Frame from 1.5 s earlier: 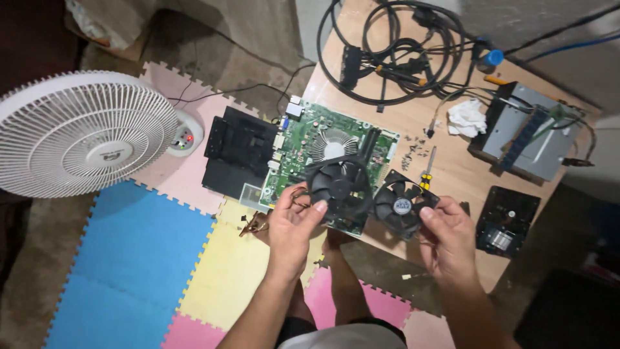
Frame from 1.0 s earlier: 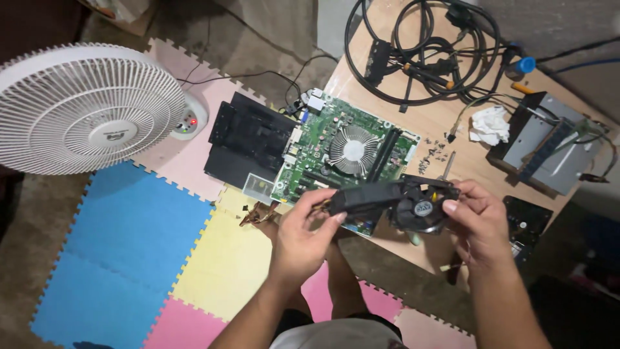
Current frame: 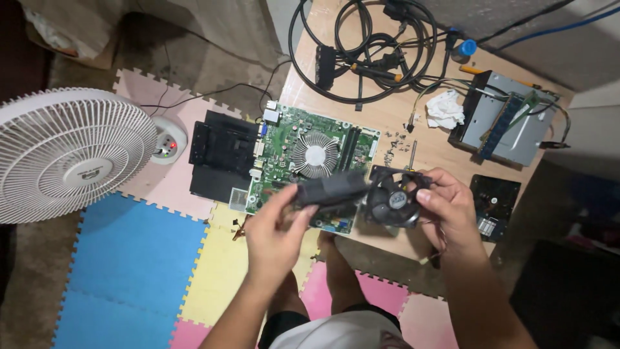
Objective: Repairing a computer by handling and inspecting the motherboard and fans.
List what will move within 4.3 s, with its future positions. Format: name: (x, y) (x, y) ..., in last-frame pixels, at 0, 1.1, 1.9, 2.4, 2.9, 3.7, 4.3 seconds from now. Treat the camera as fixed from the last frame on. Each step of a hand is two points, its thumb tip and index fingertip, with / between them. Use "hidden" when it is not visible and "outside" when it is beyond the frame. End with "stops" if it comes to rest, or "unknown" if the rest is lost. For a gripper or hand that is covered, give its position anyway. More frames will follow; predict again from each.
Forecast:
larger black cooling fan: (331, 191) (295, 195) (203, 197) (214, 189) (214, 189) (214, 189) (211, 193)
small black cooling fan with round stickers: (397, 199) (358, 196) (205, 205) (196, 207) (210, 230) (262, 251) (163, 233)
left hand: (304, 210)/(301, 186) (267, 210)/(264, 186) (193, 204)/(186, 200) (195, 205)/(181, 197) (170, 225)/(188, 203) (245, 262)/(246, 236) (153, 238)/(155, 232)
right hand: (422, 194)/(423, 180) (383, 197)/(390, 183) (213, 206)/(217, 203) (204, 208)/(210, 206) (236, 236)/(243, 229) (286, 260)/(290, 227) (202, 207)/(211, 185)

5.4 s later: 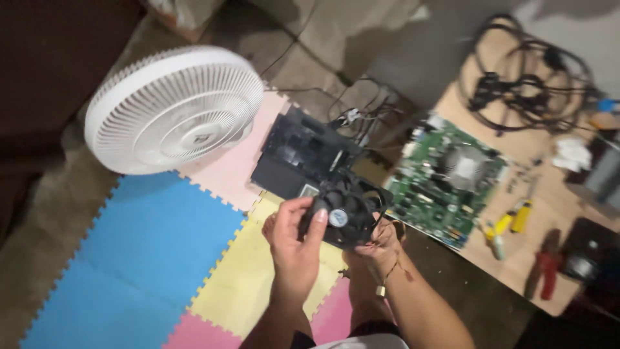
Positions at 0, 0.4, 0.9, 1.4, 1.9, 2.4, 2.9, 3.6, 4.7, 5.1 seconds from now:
larger black cooling fan: (355, 197) (440, 222) (460, 222) (522, 181) (523, 179) (579, 249) (553, 252) (562, 246) (419, 237) (536, 263)
small black cooling fan with round stickers: (338, 218) (450, 245) (531, 243) (462, 178) (475, 174) (554, 174) (551, 167) (551, 168) (361, 181) (503, 175)
left hand: (320, 213)/(313, 200) (433, 222)/(427, 224) (543, 274)/(524, 210) (478, 200)/(441, 153) (478, 198)/(463, 144) (522, 194)/(588, 147) (515, 188)/(586, 133) (515, 190)/(590, 136) (363, 207)/(347, 153) (498, 206)/(512, 142)
right hand: (376, 236)/(353, 207) (463, 290)/(417, 209) (478, 239)/(437, 214) (525, 218)/(580, 154) (529, 211)/(576, 148) (590, 286)/outside (565, 290)/(598, 229) (574, 282)/(611, 222) (433, 272)/(438, 198) (542, 300)/(564, 234)

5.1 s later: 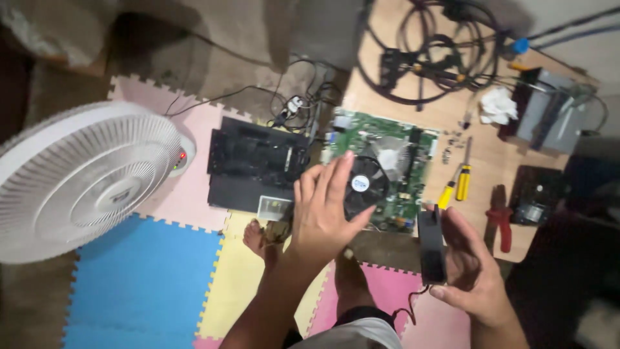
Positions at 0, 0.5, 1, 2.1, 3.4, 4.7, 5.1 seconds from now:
larger black cooling fan: (432, 245) (478, 237) (471, 227) (419, 172) (399, 163) (417, 169) (407, 166)
small black cooling fan with round stickers: (360, 183) (405, 155) (411, 154) (313, 184) (288, 219) (312, 220) (306, 223)
left hand: (372, 210)/(350, 154) (400, 183)/(405, 124) (397, 183)/(417, 121) (334, 205)/(272, 168) (310, 236)/(262, 199) (331, 243)/(286, 199) (322, 244)/(280, 204)
right hand: (432, 290)/(447, 213) (492, 277)/(491, 207) (490, 265)/(475, 199) (423, 201)/(435, 138) (417, 193)/(396, 131) (401, 196)/(451, 148) (395, 195)/(445, 141)

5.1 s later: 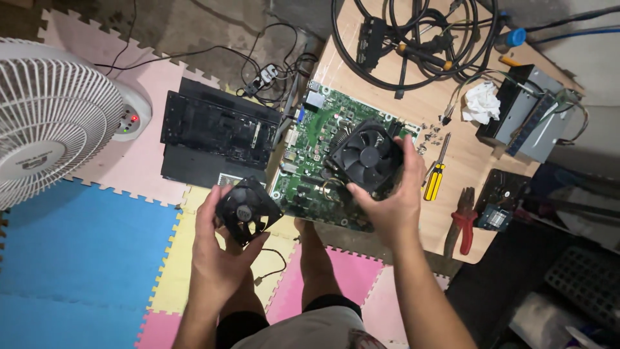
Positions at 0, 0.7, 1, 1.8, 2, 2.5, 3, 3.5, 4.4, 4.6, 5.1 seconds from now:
larger black cooling fan: (368, 157) (372, 160) (364, 199) (196, 176) (185, 175) (187, 159) stops
small black cooling fan with round stickers: (246, 211) (251, 209) (226, 218) (152, 220) (149, 222) (121, 227) (157, 223) (363, 199) (372, 156) (372, 154) (367, 150)
left hand: (265, 236)/(215, 187) (271, 232)/(219, 184) (248, 243)/(186, 195) (134, 230)/(156, 216) (132, 232)/(146, 222) (135, 227)/(92, 236) (190, 230)/(117, 219) (374, 215)/(323, 179) (372, 184)/(398, 121) (371, 183)/(396, 117) (367, 178)/(392, 116)
right hand: (352, 187)/(410, 135) (353, 189)/(418, 143) (385, 245)/(371, 171) (173, 200)/(173, 164) (177, 197)/(150, 169) (192, 184)/(159, 164) (217, 230)/(217, 237) (388, 239)/(378, 241) (379, 174)/(378, 163) (381, 176)/(381, 166) (376, 172)/(379, 162)

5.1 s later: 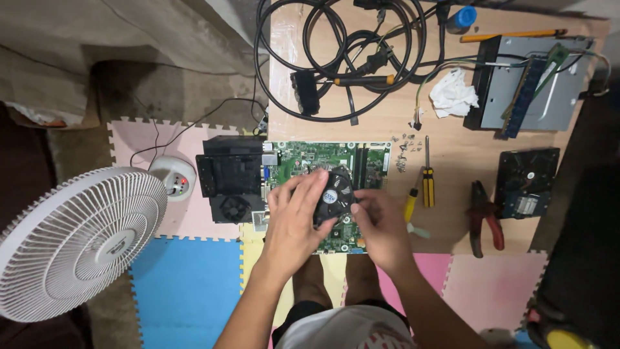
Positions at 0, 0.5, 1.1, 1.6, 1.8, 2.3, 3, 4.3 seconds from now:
left hand: (331, 225)/(325, 172) (327, 222)/(332, 165) (332, 227)/(321, 164) (325, 224)/(324, 167) (328, 229)/(315, 164) (327, 219)/(309, 167) (283, 199)/(338, 206) (306, 211)/(301, 208)
right hand: (352, 209)/(355, 196) (351, 213)/(355, 199) (374, 210)/(368, 196) (372, 220)/(367, 205) (373, 226)/(371, 210) (347, 203)/(351, 201) (350, 223)/(356, 181) (359, 193)/(361, 174)

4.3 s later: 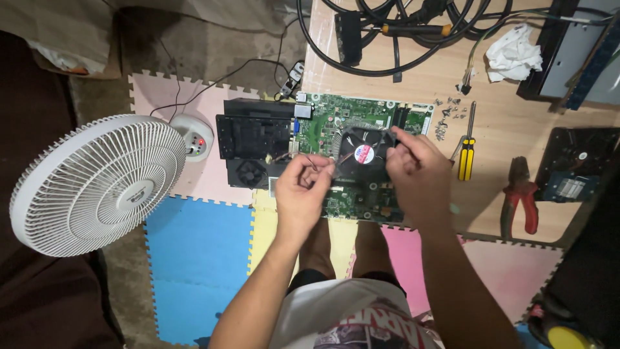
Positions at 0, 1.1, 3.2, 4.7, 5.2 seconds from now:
small black cooling fan with round stickers: (364, 154) (354, 152) (379, 139) (379, 131) (374, 138)
pale green toothbrush: (453, 208) (453, 208) (453, 208) (430, 187) (499, 150)
left hand: (330, 168)/(326, 165) (331, 170)/(326, 163) (384, 170)/(371, 111) (381, 163)/(369, 104) (374, 166)/(364, 110)

